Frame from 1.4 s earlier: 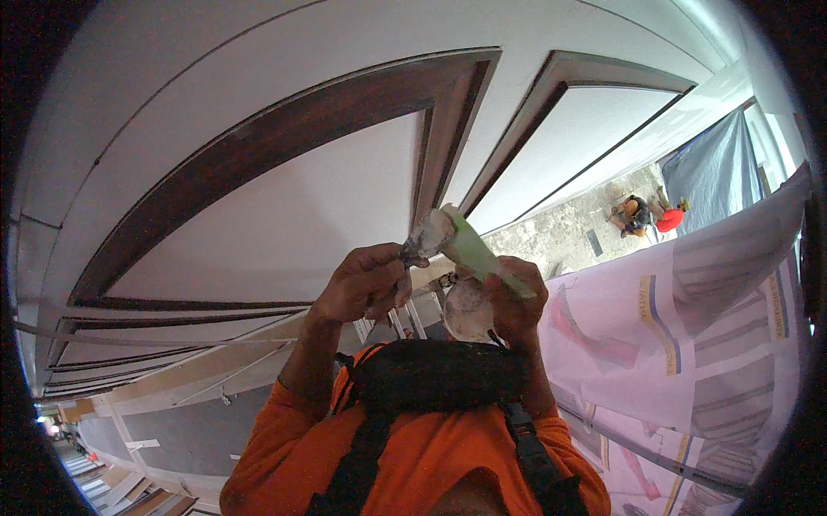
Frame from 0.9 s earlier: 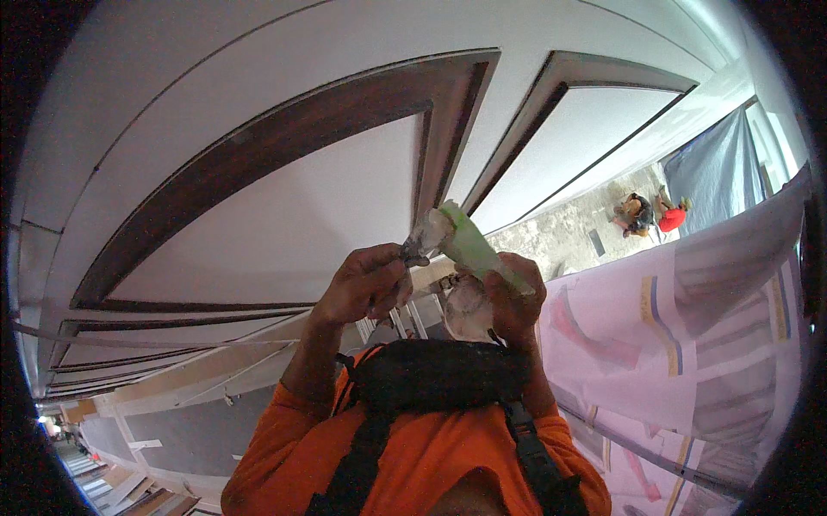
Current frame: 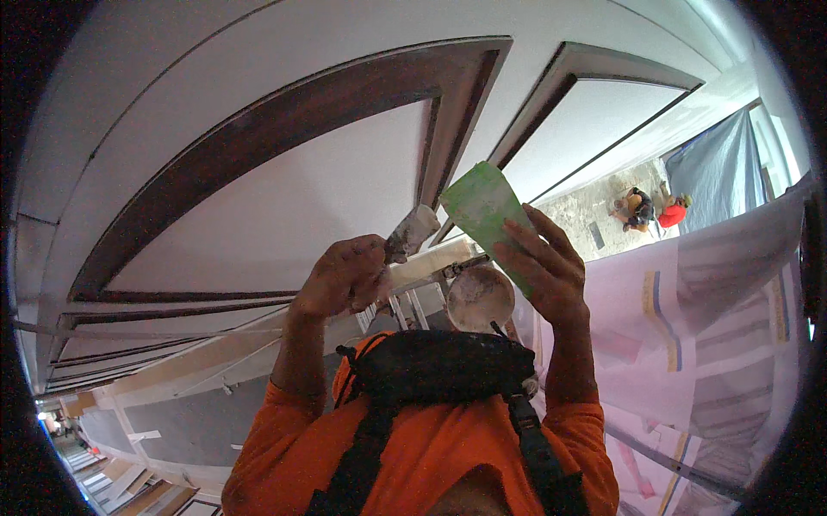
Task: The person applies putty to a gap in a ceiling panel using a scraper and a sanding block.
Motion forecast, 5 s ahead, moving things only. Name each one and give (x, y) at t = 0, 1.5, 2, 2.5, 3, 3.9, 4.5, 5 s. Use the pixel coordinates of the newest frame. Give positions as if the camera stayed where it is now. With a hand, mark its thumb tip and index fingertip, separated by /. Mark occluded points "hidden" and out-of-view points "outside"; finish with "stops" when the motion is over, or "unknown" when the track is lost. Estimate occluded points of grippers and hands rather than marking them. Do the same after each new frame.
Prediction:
metal putty knife: (402, 240) (370, 210) (364, 210) (334, 203) (340, 197) (346, 244) (342, 247) (334, 255)
green plastic scraper: (494, 222) (436, 211) (431, 208) (429, 196) (405, 240) (437, 216) (412, 240) (182, 44)
left hand: (385, 251)/(393, 259) (374, 238)/(371, 217) (364, 238)/(362, 221) (349, 237)/(352, 217) (362, 231)/(352, 218) (345, 261)/(354, 263) (341, 261)/(352, 262) (334, 273)/(347, 273)
right hand: (509, 261)/(502, 246) (469, 223)/(469, 194) (476, 222)/(467, 195) (465, 212)/(464, 187) (433, 248)/(409, 238) (465, 203)/(422, 196) (435, 222)/(400, 215) (154, 77)/outside

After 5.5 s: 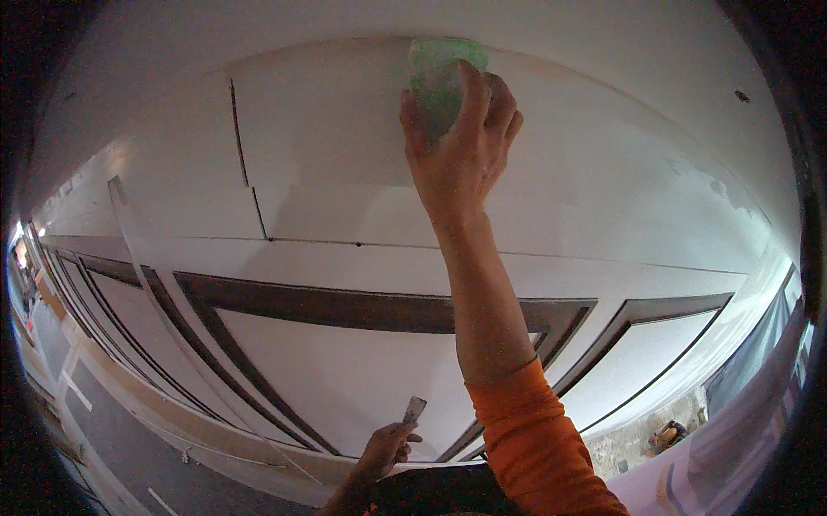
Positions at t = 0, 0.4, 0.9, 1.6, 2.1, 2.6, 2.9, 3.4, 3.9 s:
green plastic scraper: (446, 93) (445, 89) (444, 89) (476, 96) (474, 105) (450, 91) (450, 91) (487, 105) (478, 121)
right hand: (413, 101)/(466, 66) (411, 95)/(458, 59) (413, 93)/(450, 57) (447, 97)/(486, 63) (447, 108)/(482, 74) (416, 92)/(454, 59) (421, 89)/(458, 57) (458, 102)/(498, 73) (457, 123)/(485, 95)

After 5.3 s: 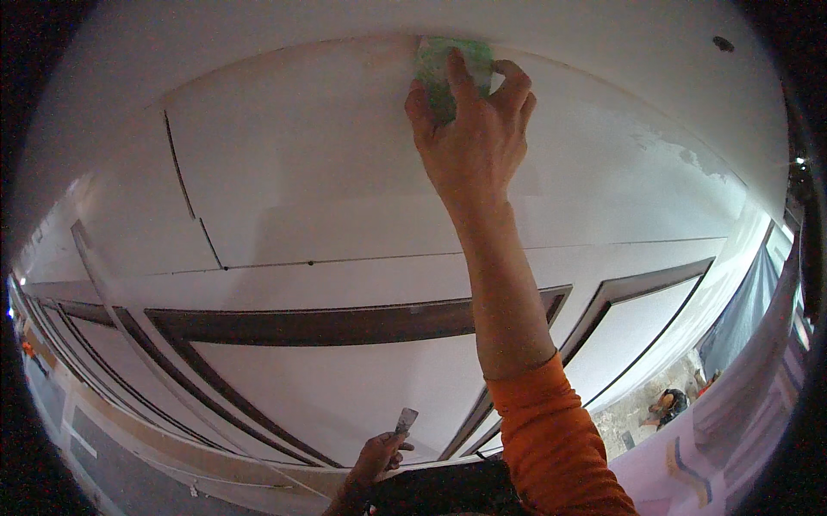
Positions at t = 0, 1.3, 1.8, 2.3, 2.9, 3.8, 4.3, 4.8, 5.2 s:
green plastic scraper: (454, 90) (471, 97) (360, 103) (364, 91) (367, 87) (440, 175) (406, 94) (448, 98) (373, 133)
right hand: (422, 92)/(456, 61) (448, 94)/(480, 64) (332, 115)/(358, 65) (331, 99)/(361, 57) (334, 96)/(365, 55) (406, 174)/(435, 129) (373, 98)/(407, 57) (415, 96)/(456, 63) (342, 134)/(376, 89)

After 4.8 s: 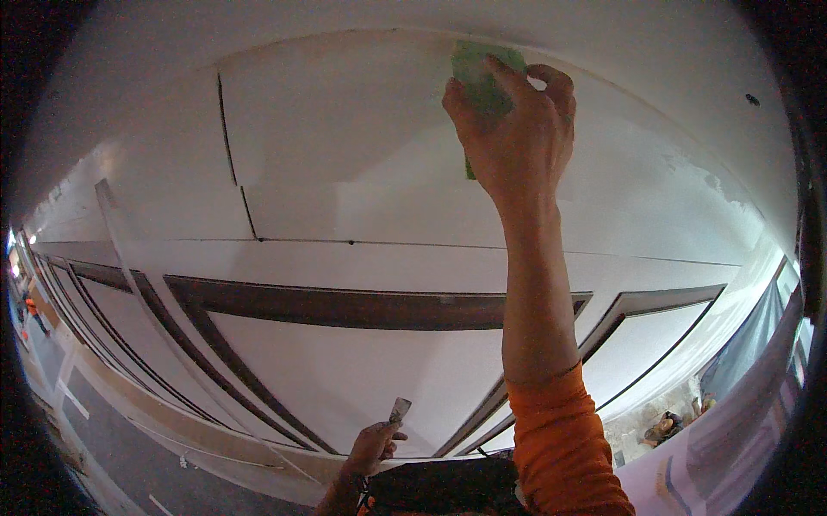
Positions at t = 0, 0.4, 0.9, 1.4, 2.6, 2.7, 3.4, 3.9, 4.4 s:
metal putty knife: (397, 414) (400, 410) (332, 337) (353, 331) (347, 321) (346, 320) (352, 331) (363, 343) (337, 321)
green plastic scraper: (488, 98) (417, 123) (406, 294) (424, 313) (432, 319) (424, 324) (418, 341) (413, 356) (408, 345)
left hand: (396, 425)/(401, 431) (397, 421)/(405, 424) (314, 358)/(326, 338) (334, 354)/(343, 332) (339, 349)/(341, 323) (339, 348)/(339, 322) (332, 348)/(335, 333) (343, 349)/(349, 336) (326, 344)/(327, 331)
right hand: (458, 93)/(498, 65) (386, 121)/(423, 81) (438, 275)/(386, 271) (450, 299)/(407, 303) (443, 307)/(418, 303) (454, 311)/(415, 310) (440, 319)/(407, 332) (437, 328)/(399, 348) (441, 320)/(387, 324)

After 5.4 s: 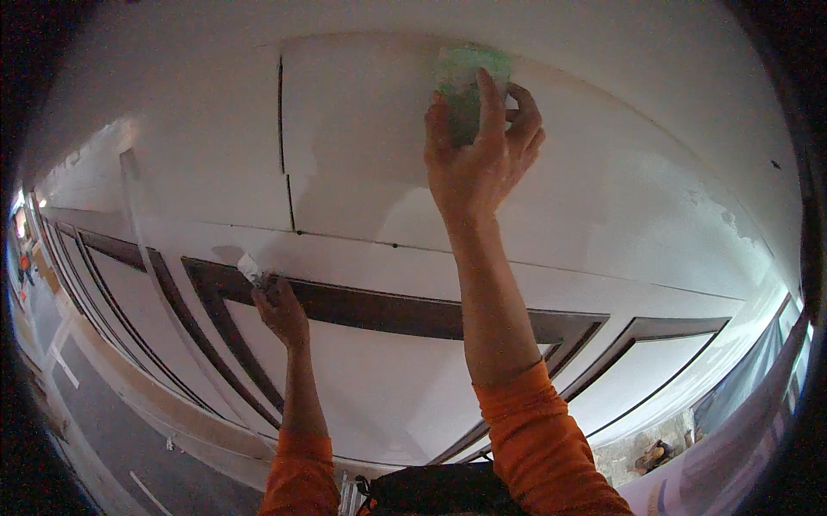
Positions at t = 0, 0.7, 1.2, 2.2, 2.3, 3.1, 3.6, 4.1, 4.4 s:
metal putty knife: (256, 276) (255, 278) (258, 276) (256, 275) (258, 275) (257, 273) (297, 284) (230, 269) (219, 269)
green plastic scraper: (470, 99) (466, 89) (440, 90) (472, 95) (474, 97) (514, 263) (561, 259) (669, 180) (655, 164)
left hand: (283, 280)/(265, 278) (278, 277)/(271, 278) (279, 277)/(273, 280) (278, 278)/(271, 282) (279, 277)/(273, 281) (278, 275)/(273, 277) (315, 295)/(314, 299) (251, 275)/(246, 277) (240, 266)/(234, 272)
right hand: (441, 104)/(482, 73) (432, 89)/(476, 67) (404, 97)/(452, 69) (437, 96)/(487, 73) (439, 95)/(487, 72) (545, 252)/(510, 234) (574, 279)/(568, 267) (668, 193)/(670, 195) (653, 169)/(663, 173)

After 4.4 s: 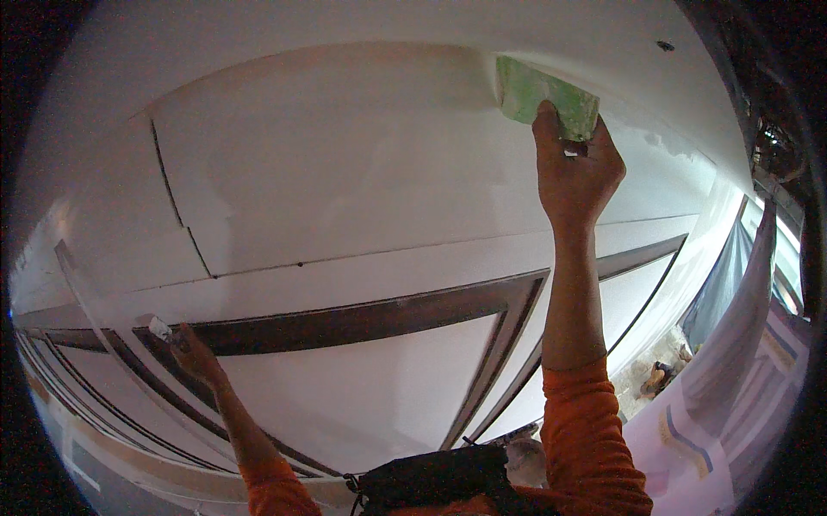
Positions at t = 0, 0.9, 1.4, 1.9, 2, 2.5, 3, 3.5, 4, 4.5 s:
green plastic scraper: (547, 99) (527, 84) (503, 79) (424, 70) (391, 69) (246, 87) (161, 119) (171, 161) (544, 87) (490, 73)
right hand: (544, 106)/(560, 107) (506, 90)/(516, 91) (488, 90)/(498, 77) (408, 78)/(415, 68) (385, 78)/(390, 59) (272, 115)/(258, 69) (188, 137)/(175, 100) (177, 161)/(170, 127) (521, 94)/(526, 98) (468, 78)/(478, 76)

